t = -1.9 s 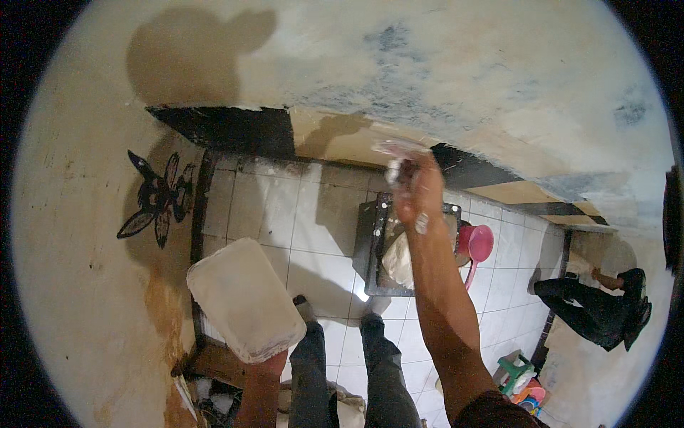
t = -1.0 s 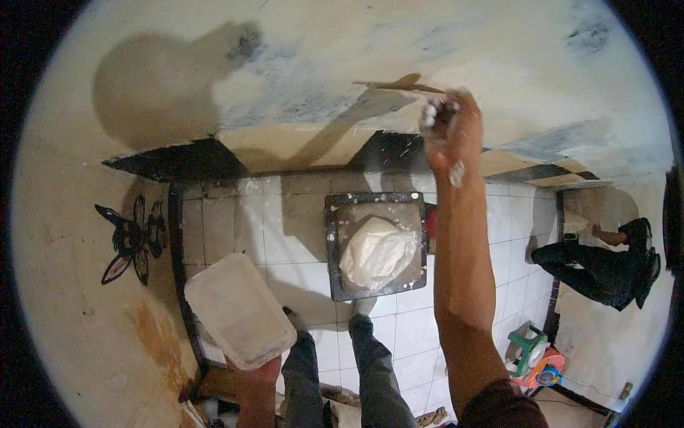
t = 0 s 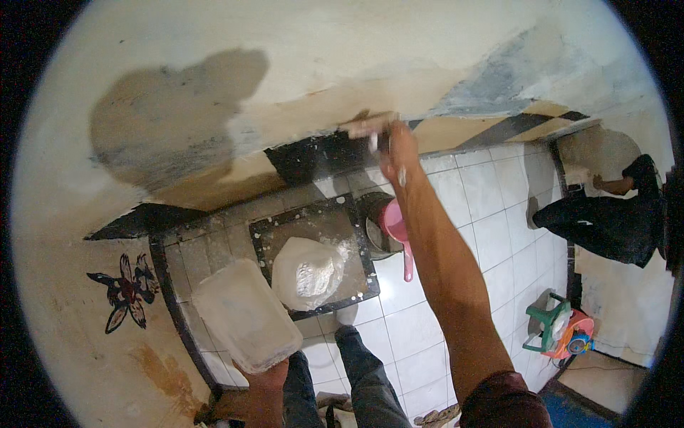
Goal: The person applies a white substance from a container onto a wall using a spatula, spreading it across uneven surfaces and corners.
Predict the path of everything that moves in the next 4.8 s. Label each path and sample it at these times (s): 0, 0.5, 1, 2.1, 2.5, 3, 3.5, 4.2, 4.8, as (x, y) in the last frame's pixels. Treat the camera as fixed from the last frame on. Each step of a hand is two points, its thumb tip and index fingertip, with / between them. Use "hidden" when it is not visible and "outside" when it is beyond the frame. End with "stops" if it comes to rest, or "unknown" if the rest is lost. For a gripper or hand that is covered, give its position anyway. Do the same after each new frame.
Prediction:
rectangular plastic putty container: (247, 316) (255, 311) (212, 339) (226, 294) (238, 295) (248, 291) (257, 274) (294, 239) (277, 252)
red putty spatula: (372, 126) (476, 117) (244, 118) (243, 291) (235, 296) (236, 293) (269, 266) (449, 134) (428, 38)
left hand: (234, 340)/(251, 314) (237, 338)/(256, 311) (202, 366)/(215, 343) (204, 319)/(218, 293) (210, 317)/(230, 294) (220, 313)/(242, 291) (231, 297)/(251, 274) (258, 260)/(282, 233) (243, 278)/(267, 250)
right hand: (398, 114)/(389, 114) (476, 121)/(477, 120) (228, 144)/(242, 126) (253, 291)/(255, 285) (241, 293)/(245, 285) (245, 291)/(245, 283) (283, 258)/(280, 254) (456, 155)/(457, 144) (398, 52)/(436, 39)

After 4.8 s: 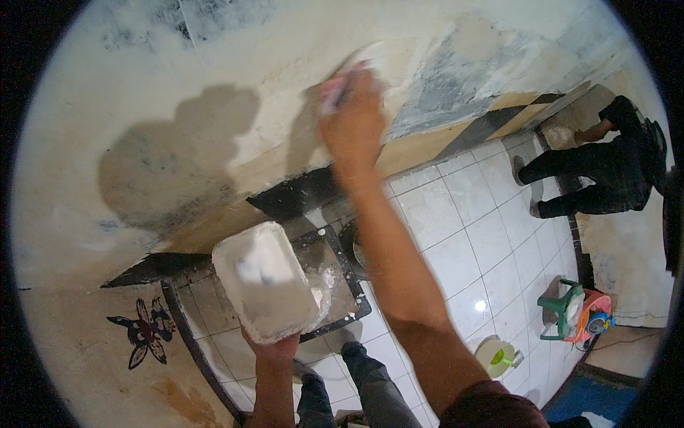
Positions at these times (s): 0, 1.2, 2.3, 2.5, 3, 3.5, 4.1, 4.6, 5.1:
rectangular plastic putty container: (265, 282) (230, 322) (221, 340) (215, 348) (205, 361) (224, 355) (198, 374) (219, 359) (223, 346)
red putty spatula: (351, 79) (383, 136) (310, 150) (287, 154) (261, 161) (406, 112) (183, 212) (325, 152) (361, 141)
left hand: (240, 306)/(258, 281) (210, 345)/(228, 319) (206, 361)/(218, 338) (201, 372)/(212, 349) (191, 380)/(204, 356) (209, 378)/(225, 353) (187, 395)/(195, 373) (202, 382)/(218, 356) (209, 370)/(226, 347)
right hand: (328, 99)/(358, 78) (383, 133)/(395, 122) (315, 158)/(321, 144) (287, 148)/(287, 141) (285, 172)/(286, 152) (401, 135)/(411, 126) (183, 229)/(193, 210) (327, 145)/(325, 140) (374, 141)/(374, 133)

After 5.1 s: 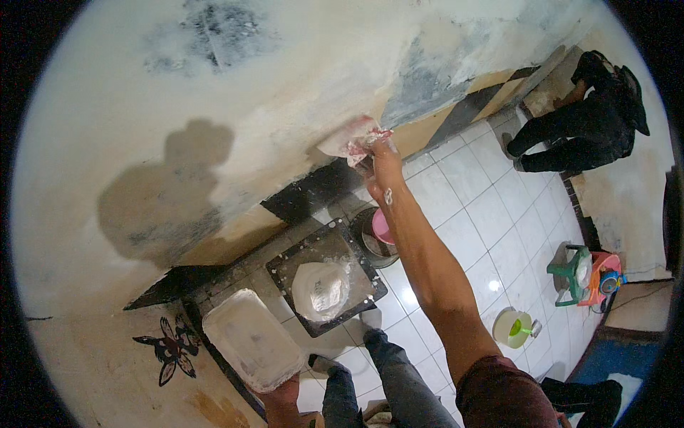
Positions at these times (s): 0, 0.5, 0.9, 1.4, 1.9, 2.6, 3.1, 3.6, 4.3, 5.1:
rectangular plastic putty container: (253, 340) (263, 327) (275, 324) (287, 315) (279, 324) (264, 346) (250, 332) (243, 332) (226, 342) (178, 415)
red putty spatula: (356, 139) (368, 36) (364, 55) (320, 57) (278, 44) (244, 131) (269, 249) (256, 323) (229, 336) (191, 384)
left hand: (242, 364)/(256, 341) (247, 352)/(264, 327) (258, 347)/(275, 321) (271, 339)/(287, 313) (264, 348)/(278, 323) (252, 370)/(263, 345) (239, 355)/(244, 333) (233, 354)/(239, 332) (221, 364)/(227, 341) outside/(184, 403)
right hand: (368, 137)/(366, 130) (381, 26)/(383, 28) (371, 88)/(367, 81) (339, 112)/(328, 94) (291, 89)/(277, 83) (260, 170)/(246, 162) (281, 272)/(280, 252) (262, 322)/(265, 317) (235, 340)/(232, 329) (202, 393)/(199, 376)

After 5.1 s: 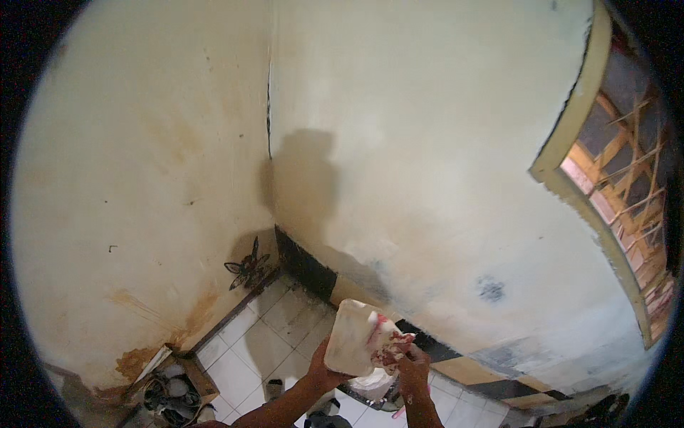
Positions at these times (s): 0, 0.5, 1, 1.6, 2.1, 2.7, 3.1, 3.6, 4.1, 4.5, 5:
rectangular plastic putty container: (354, 337) (352, 359) (333, 325) (274, 238) (276, 225) (308, 216) (293, 194) (263, 175) (240, 192) (231, 197) (227, 207)
red putty spatula: (386, 342) (402, 350) (376, 323) (303, 249) (302, 226) (343, 223) (333, 209) (316, 77) (303, 85) (341, 42) (319, 119)
left hand: (362, 364)/(356, 337) (364, 395)/(357, 358) (325, 336)/(339, 320) (247, 226)/(278, 243) (248, 214)/(280, 228) (284, 211)/(311, 220) (274, 191)/(300, 198) (242, 172)/(267, 174) (221, 190)/(243, 193) (213, 192)/(237, 197) (207, 202)/(230, 206)
right hand: (394, 350)/(393, 345) (414, 365)/(408, 360) (386, 339)/(387, 330) (308, 269)/(318, 260) (310, 240)/(315, 234) (354, 234)/(356, 231) (347, 217)/(346, 212) (328, 82)/(333, 80) (309, 82)/(308, 81) (346, 35)/(348, 35) (324, 114)/(321, 111)

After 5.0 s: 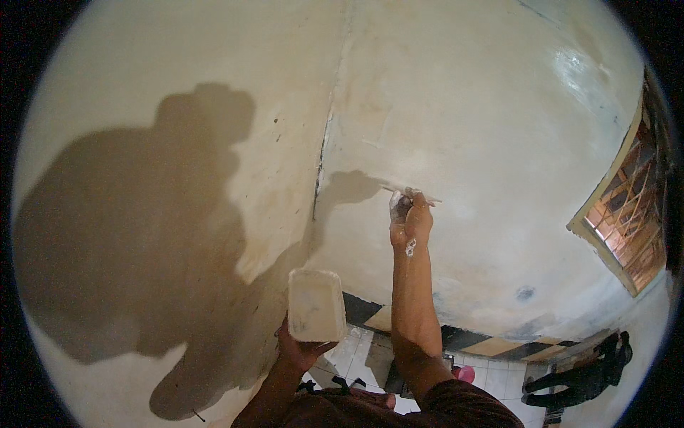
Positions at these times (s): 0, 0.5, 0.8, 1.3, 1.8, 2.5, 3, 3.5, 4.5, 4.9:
rectangular plastic putty container: (316, 306) (322, 310) (325, 310) (305, 316) (299, 311) (299, 312) (291, 316) (293, 319) (298, 318) (309, 315)
red putty spatula: (410, 196) (459, 89) (395, 187) (426, 28) outside (400, 45) (419, 31) (374, 104) (393, 121) (453, 140)
left hand: (288, 309)/(316, 302) (300, 314)/(322, 307) (315, 323)/(325, 307) (278, 320)/(305, 310) (275, 316)/(300, 306) (277, 317)/(301, 306) (273, 323)/(299, 311) (269, 326)/(294, 314) (277, 328)/(300, 315) (285, 322)/(310, 310)
right hand: (415, 189)/(412, 186) (473, 89)/(471, 92) (405, 178)/(402, 181) (405, 51)/(412, 54) (400, 22)/(403, 12) (405, 65)/(406, 56) (422, 54)/(417, 42) (388, 131)/(378, 118) (406, 144)/(392, 131) (458, 169)/(445, 150)

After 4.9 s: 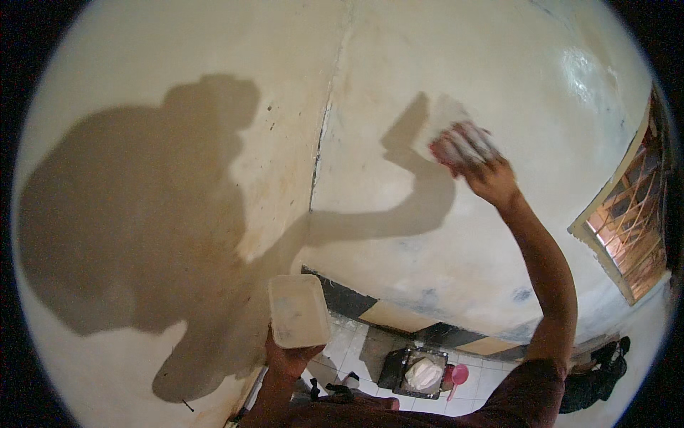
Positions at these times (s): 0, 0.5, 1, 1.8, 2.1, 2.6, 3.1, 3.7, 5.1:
rectangular plastic putty container: (299, 311) (290, 312) (290, 316) (297, 313) (286, 322) (285, 314) (305, 316) (289, 316) (322, 310)
red putty spatula: (453, 135) (383, 124) (405, 139) (458, 177) (344, 139) (478, 193) (402, 231) (413, 202) (374, 247)
left hand: (274, 317)/(300, 307) (265, 321)/(290, 309) (267, 320)/(293, 312) (270, 317)/(297, 311) (262, 328)/(287, 318) (262, 319)/(287, 310) (279, 321)/(303, 312) (263, 322)/(288, 313) (295, 316)/(319, 307)
right hand: (458, 165)/(444, 144) (393, 151)/(380, 133) (413, 165)/(395, 149) (462, 202)/(450, 185) (351, 167)/(338, 152) (483, 212)/(474, 197) (403, 243)/(404, 240) (411, 191)/(410, 189) (379, 262)/(376, 248)

